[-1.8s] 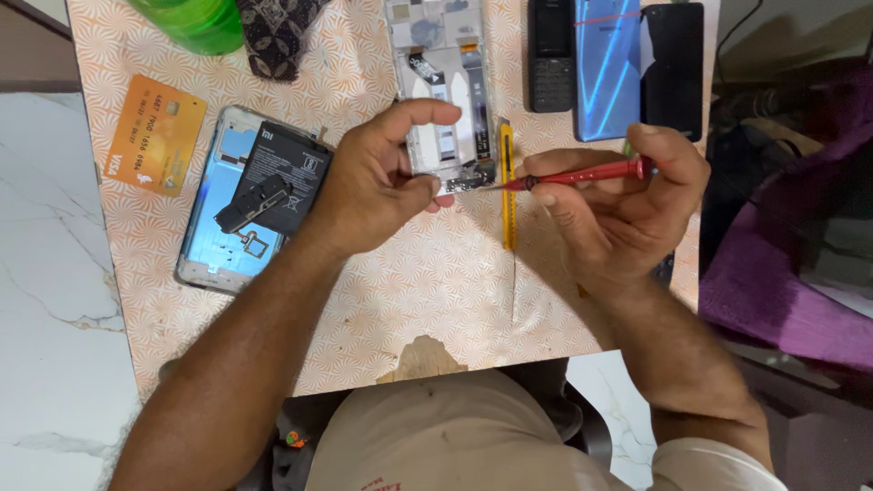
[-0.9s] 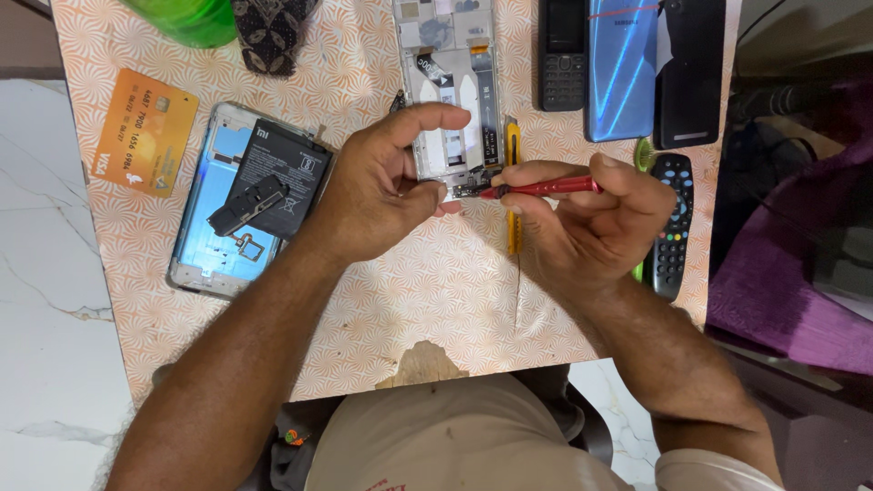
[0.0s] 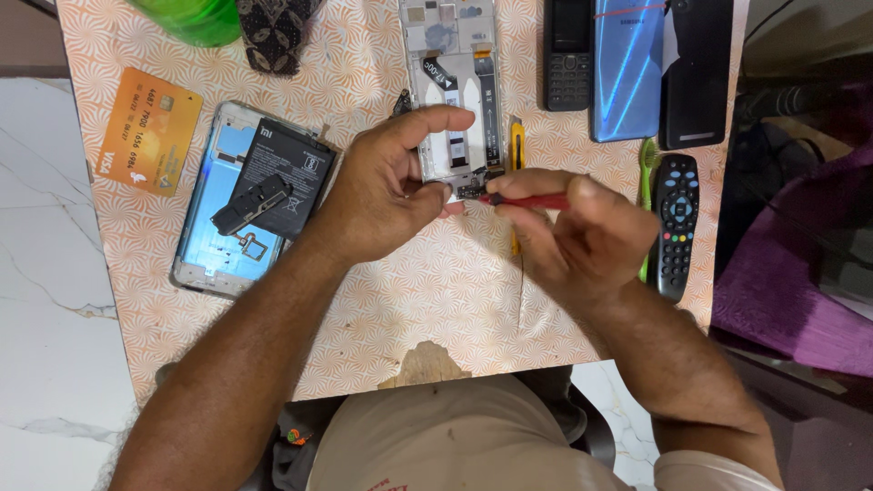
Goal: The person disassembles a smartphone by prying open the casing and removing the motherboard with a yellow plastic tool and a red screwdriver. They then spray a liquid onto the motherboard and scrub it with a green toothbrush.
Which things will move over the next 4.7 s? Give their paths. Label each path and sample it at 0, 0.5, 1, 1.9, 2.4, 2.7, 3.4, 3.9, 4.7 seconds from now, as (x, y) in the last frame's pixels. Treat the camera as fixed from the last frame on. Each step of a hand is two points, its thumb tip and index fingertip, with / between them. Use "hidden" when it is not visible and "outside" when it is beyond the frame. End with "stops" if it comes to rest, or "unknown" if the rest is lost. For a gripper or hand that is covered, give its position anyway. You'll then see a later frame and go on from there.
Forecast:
white smartphone frame: (453, 91) (452, 92) (444, 89) (447, 90) (449, 90) (450, 92) (450, 89) (470, 117) (452, 90)
red screwdriver: (540, 202) (534, 216) (519, 222) (509, 228) (511, 214) (508, 214) (514, 221) (525, 214) (508, 213)
left hand: (443, 190)/(465, 119) (441, 190)/(464, 121) (436, 188)/(461, 112) (439, 186)/(460, 115) (440, 190)/(462, 117) (441, 188)/(462, 116) (440, 187)/(463, 112) (446, 174)/(470, 100) (444, 184)/(464, 113)
right hand: (502, 216)/(571, 176) (493, 233)/(560, 192) (493, 231)/(532, 212) (495, 251)/(514, 240) (515, 225)/(530, 220) (520, 226)/(530, 223) (509, 238)/(529, 226) (522, 231)/(539, 215) (506, 216)/(524, 207)

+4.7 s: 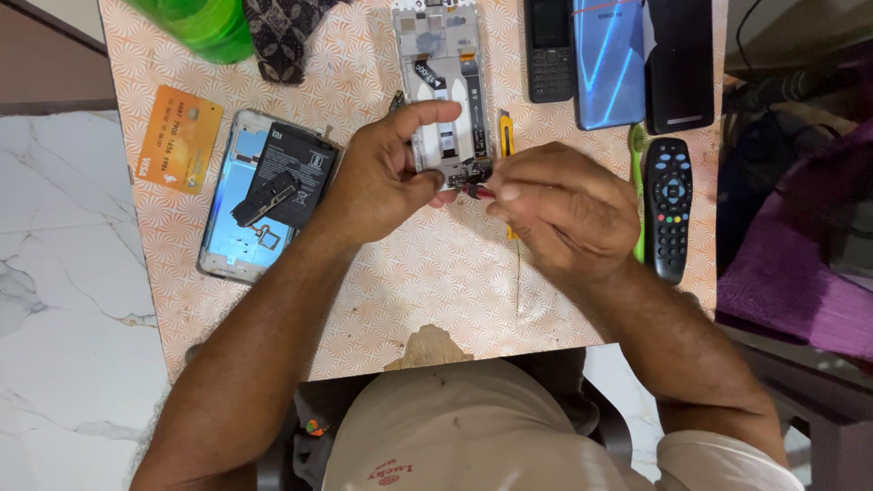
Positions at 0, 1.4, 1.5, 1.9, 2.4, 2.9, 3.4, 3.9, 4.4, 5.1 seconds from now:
red screwdriver: (488, 194) (496, 189) (487, 193) (487, 189) (484, 191) (511, 182) (548, 184) (514, 211) (514, 212) (503, 212)
right hand: (489, 198)/(500, 185) (498, 190)/(502, 180) (488, 202)/(500, 187) (501, 196)/(502, 186) (492, 200)/(505, 185) (515, 181)/(527, 167) (508, 188)/(516, 163) (480, 190)/(488, 182) (472, 197)/(465, 165) (471, 197)/(464, 179)

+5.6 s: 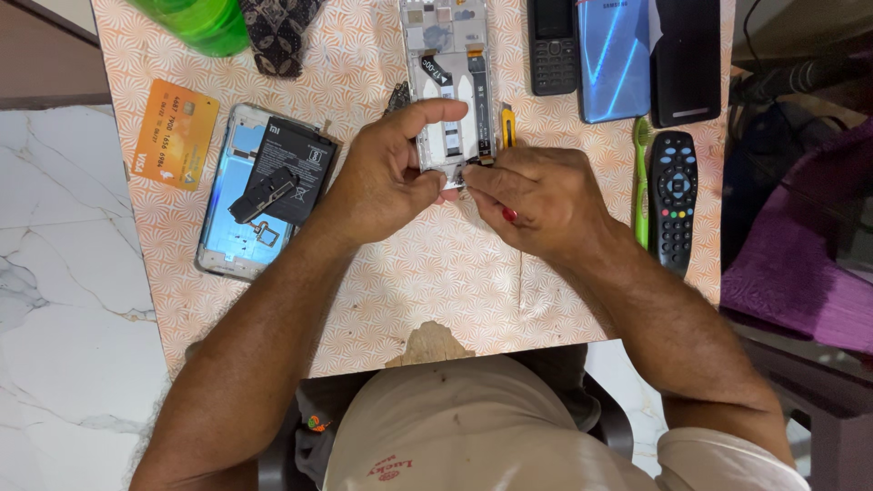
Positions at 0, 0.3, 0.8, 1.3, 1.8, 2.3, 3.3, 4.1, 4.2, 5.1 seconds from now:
white smartphone frame: (449, 86) (447, 96) (446, 105) (449, 105) (436, 105) (462, 133) (476, 140) stops
red screwdriver: (509, 214) (508, 210) (535, 198) (561, 193) (563, 195) (536, 213) (555, 201) (555, 192) (523, 243) (537, 233)
small narrow circuit board: (473, 169) (471, 186) (497, 173) (518, 162) (519, 163) (497, 183) (481, 179) (476, 195) (465, 221) (483, 266)
left hand: (440, 178)/(458, 109) (438, 179)/(460, 118) (439, 179)/(453, 124) (440, 178)/(458, 127) (431, 174)/(446, 123) (450, 204)/(432, 97) (454, 180)/(456, 186) (436, 141)/(448, 166) (427, 133)/(442, 157) (420, 119)/(417, 152)
right hand: (475, 192)/(471, 175) (475, 195)/(472, 177) (495, 177)/(497, 163) (508, 166)/(516, 153) (510, 165)/(517, 152) (489, 184)/(492, 174) (485, 195)/(503, 148) (492, 207)/(493, 197) (472, 230)/(475, 222) (500, 265)/(498, 258)

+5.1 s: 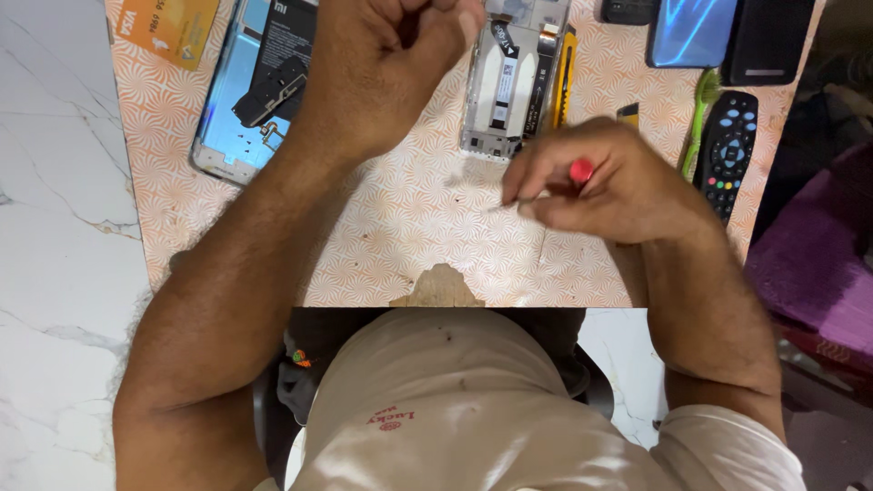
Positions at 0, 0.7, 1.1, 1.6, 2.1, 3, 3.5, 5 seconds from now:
red screwdriver: (580, 172) (659, 91) (608, 145) hidden hidden (601, 205) stops
small narrow circuit board: (510, 205) (550, 110) (541, 107) (550, 104) (557, 107) (561, 108) (560, 106) (555, 106)
left hand: (471, 10)/(460, 53) (538, 139)/(558, 86) (530, 122)/(544, 80) (534, 124)/(546, 74) (535, 129)/(553, 80) (541, 126)/(546, 94) (536, 114)/(542, 93) (535, 114)/(545, 94)
right hand: (528, 207)/(529, 197) (564, 114)/(578, 94) (584, 110)/(605, 126) (571, 129)/(613, 70) (574, 127)/(601, 93) (575, 122)/(591, 99) (573, 120)/(594, 98) (571, 121)/(589, 104)

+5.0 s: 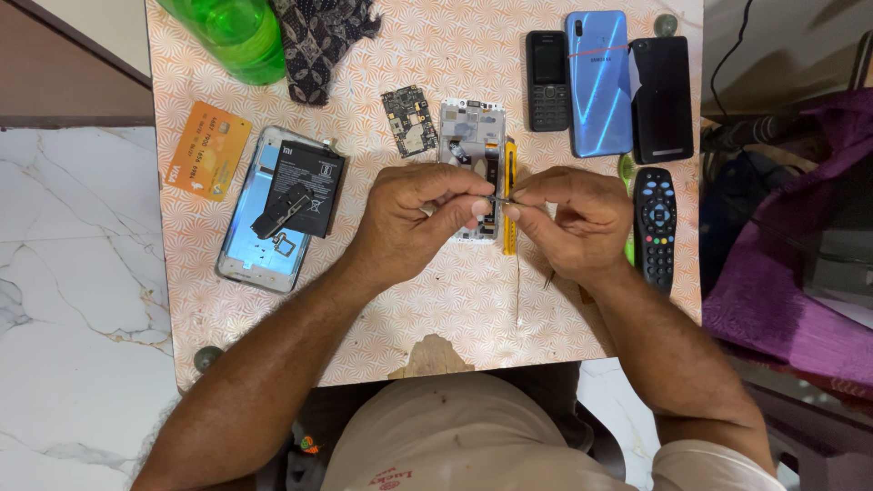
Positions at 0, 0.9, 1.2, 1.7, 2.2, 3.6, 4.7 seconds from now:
left hand: (483, 206)/(488, 192) (481, 203)/(487, 187) (482, 204)/(485, 191) (464, 186)/(475, 186) (461, 185)/(474, 191) (466, 189)/(474, 194) (462, 194)/(472, 183)
right hand: (514, 209)/(523, 195) (511, 206)/(520, 196) (513, 209)/(523, 196) (523, 201)/(525, 172) (522, 205)/(521, 181) (515, 204)/(515, 184) (511, 192)/(510, 189)

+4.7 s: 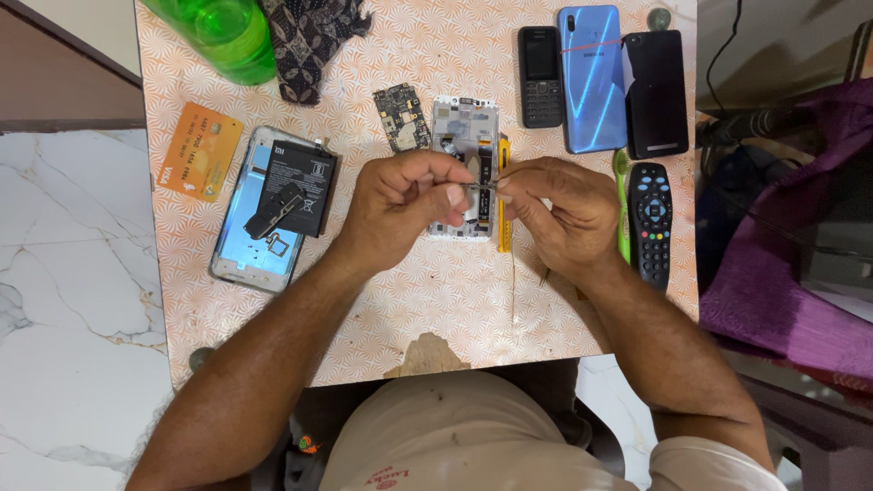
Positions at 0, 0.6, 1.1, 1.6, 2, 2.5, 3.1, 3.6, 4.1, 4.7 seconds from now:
small narrow circuit board: (482, 185) (474, 199) (470, 199) (472, 199) (472, 200) (472, 201) (468, 211) (458, 189) (449, 180) (442, 175)
yellow utility knife: (503, 192) (503, 192) (503, 192) (503, 192) (503, 192) (503, 192) (503, 192) (503, 192) (503, 192) (536, 174)
left hand: (456, 192)/(467, 181) (445, 185)/(465, 179) (447, 187)/(464, 183) (450, 189)/(464, 184) (450, 190)/(465, 185) (450, 193)/(465, 186) (452, 199)/(467, 182) (448, 186)/(464, 164) (438, 182)/(459, 157) (431, 171)/(454, 149)
right hand: (506, 189)/(505, 187) (501, 197)/(499, 195) (497, 199)/(493, 195) (494, 200)/(494, 196) (495, 199)/(493, 197) (493, 203)/(493, 199) (486, 210)/(487, 208) (621, 190)/(630, 181) (526, 240)/(529, 201) (542, 187)/(542, 177)

